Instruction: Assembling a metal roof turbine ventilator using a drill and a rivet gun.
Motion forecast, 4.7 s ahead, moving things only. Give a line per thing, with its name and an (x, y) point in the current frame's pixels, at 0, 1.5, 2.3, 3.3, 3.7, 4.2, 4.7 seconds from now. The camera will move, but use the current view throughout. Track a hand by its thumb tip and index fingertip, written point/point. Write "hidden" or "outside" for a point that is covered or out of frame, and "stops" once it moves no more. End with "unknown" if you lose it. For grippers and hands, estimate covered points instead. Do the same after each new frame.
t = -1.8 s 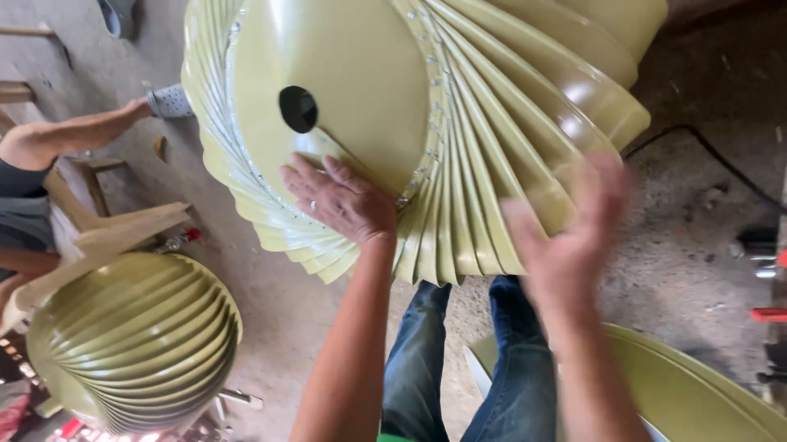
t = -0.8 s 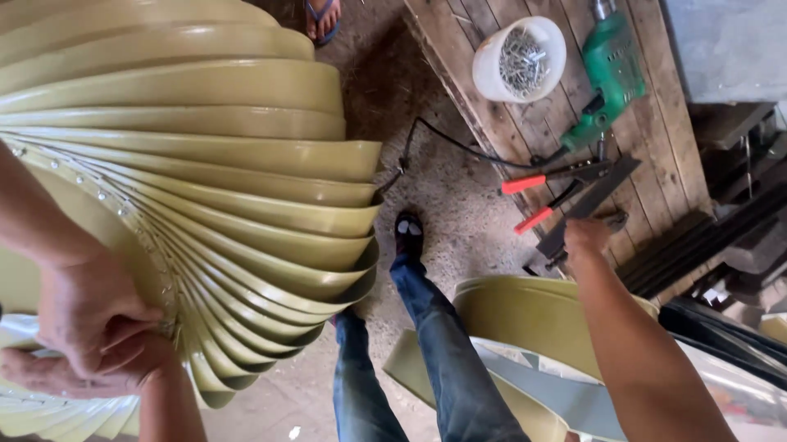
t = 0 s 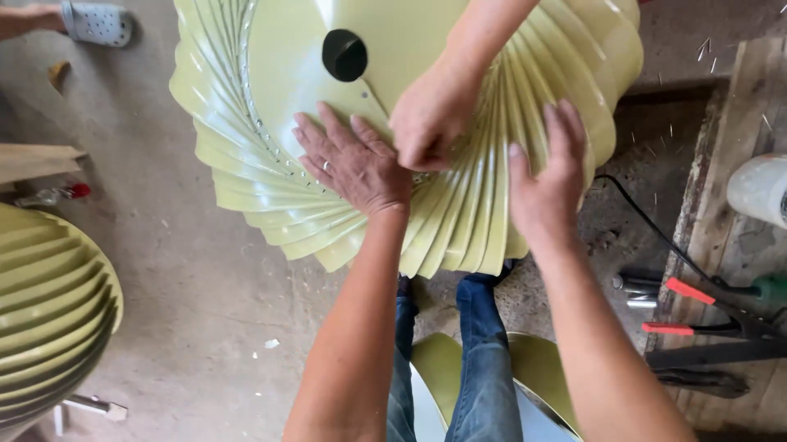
olive turbine ventilator with center hole: (393, 86) (372, 90) (380, 78) (380, 62) (393, 72) (399, 107) (374, 114)
left hand: (357, 117)/(316, 102) (359, 120)/(317, 103) (359, 119)/(317, 102) (350, 125)/(304, 120) (351, 121)/(305, 116) (344, 130)/(296, 129) (383, 195)/(392, 135)
right hand: (522, 145)/(557, 102) (462, 170)/(483, 142) (439, 169)/(502, 71) (500, 131)/(529, 89) (519, 199)/(516, 201) (435, 275)/(437, 262) (358, 274)/(372, 264)

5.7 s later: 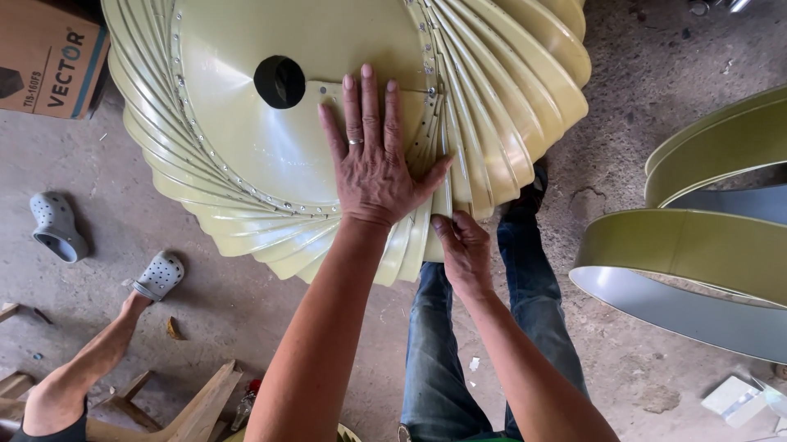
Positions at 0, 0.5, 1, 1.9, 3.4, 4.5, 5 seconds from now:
olive turbine ventilator with center hole: (332, 98) (332, 102) (335, 104) (320, 76) (313, 83) (316, 88) (335, 89)
left hand: (451, 156)/(387, 81) (451, 154)/(387, 81) (453, 152)/(387, 80) (317, 133)/(291, 188) (330, 136)/(302, 188) (337, 135)/(300, 182) (334, 129)/(302, 180)
right hand: (435, 221)/(434, 226) (435, 221)/(432, 222) (456, 219)/(454, 213) (488, 97)/(482, 87) outside (442, 74)/outside outside

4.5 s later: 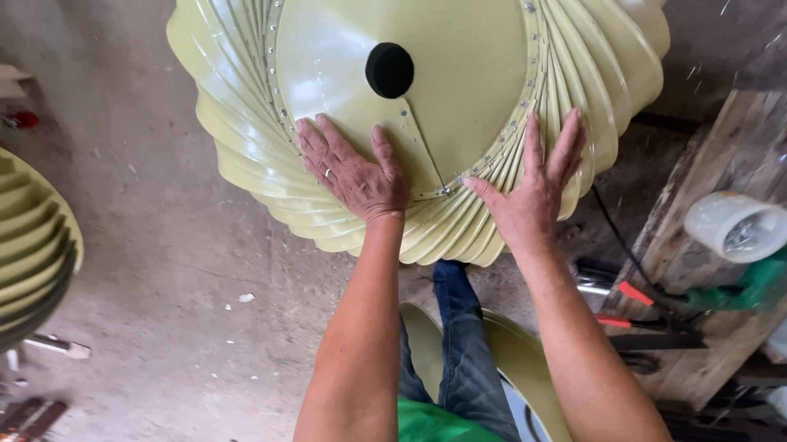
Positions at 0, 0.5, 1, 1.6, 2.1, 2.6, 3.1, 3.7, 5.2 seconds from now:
olive turbine ventilator with center hole: (406, 86) (414, 102) (408, 104) (412, 102) (412, 100) (411, 100) (412, 97) (402, 86) (406, 73)
right hand: (468, 182)/(537, 111) (567, 240)/(573, 224) (519, 247)/(518, 232) (464, 216)/(468, 211) (451, 198)/(462, 207) (452, 198)/(461, 207) (448, 192)/(462, 210) (587, 220)/(604, 197) outside

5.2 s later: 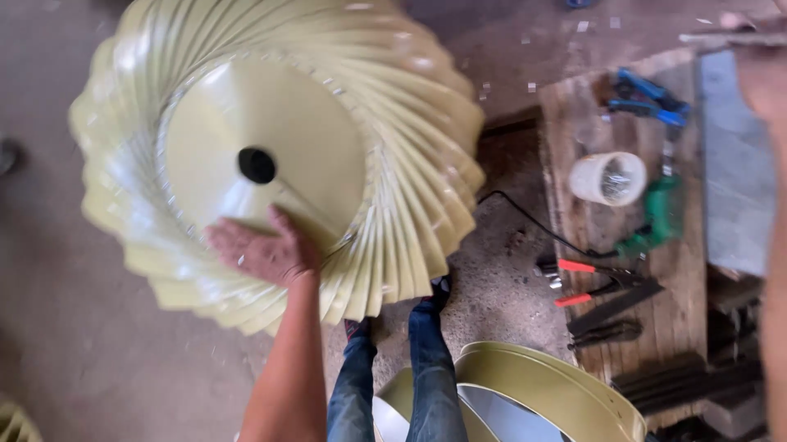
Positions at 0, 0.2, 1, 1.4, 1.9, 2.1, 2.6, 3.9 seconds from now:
metal try square: (732, 41) (655, 87) (370, 257) (408, 279) (367, 261) (421, 298) (380, 263) (347, 277)
olive turbine ventilator with center hole: (273, 160) (283, 171) (259, 187) stops
left hand: (270, 205)/(214, 221) (273, 207)/(215, 224) (261, 214)/(201, 226) stops

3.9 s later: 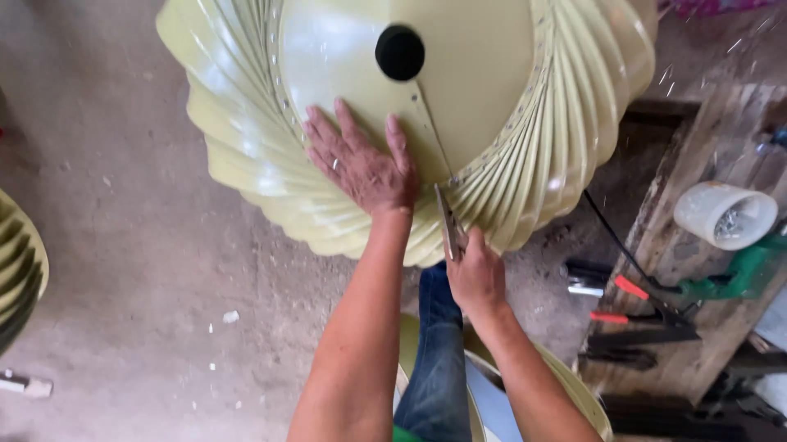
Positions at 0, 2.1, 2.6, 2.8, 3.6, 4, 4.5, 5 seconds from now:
green electric drill: (748, 270) hidden hidden hidden (545, 285) (544, 276) (529, 269) (510, 269)
metal try square: (449, 223) (681, 248) stops
olive turbine ventilator with center hole: (408, 80) (454, 107) (441, 95) (424, 93) (385, 101) (381, 98) stops
left hand: (393, 126)/(335, 107) (395, 119)/(335, 105) (394, 125)/(339, 109) (398, 132)/(345, 113) (400, 140)/(355, 115) stops

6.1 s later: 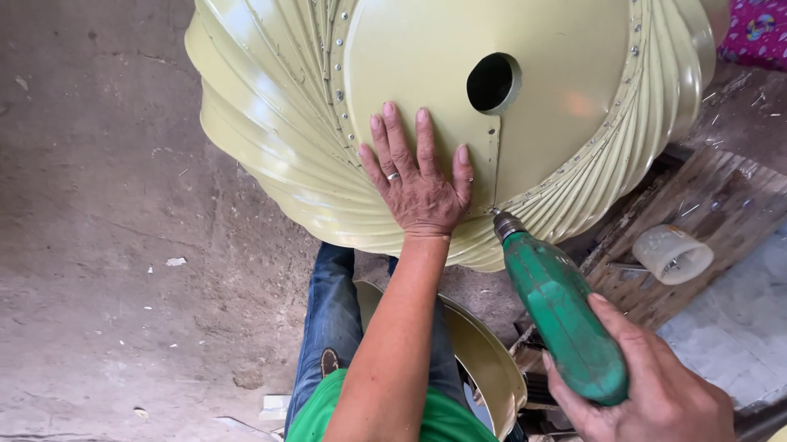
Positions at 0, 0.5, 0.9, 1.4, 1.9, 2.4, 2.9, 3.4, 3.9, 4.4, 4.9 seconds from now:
green electric drill: (562, 314) (591, 345) (638, 408) (646, 327) (644, 315) stops
olive turbine ventilator with center hole: (457, 96) (464, 94) (469, 97) (484, 121) (517, 118) (504, 112) (480, 89) (467, 85) stops
right hand: (557, 364)/(598, 300) (595, 392)/(602, 334) (638, 421)/(629, 389) (644, 348)/(640, 323) (649, 302)/(655, 294) (481, 208)/(559, 221) (478, 209)/(562, 214) (481, 210)/(535, 214) (481, 211)/(514, 208) (480, 208)/(568, 218) (483, 211)/(530, 214)

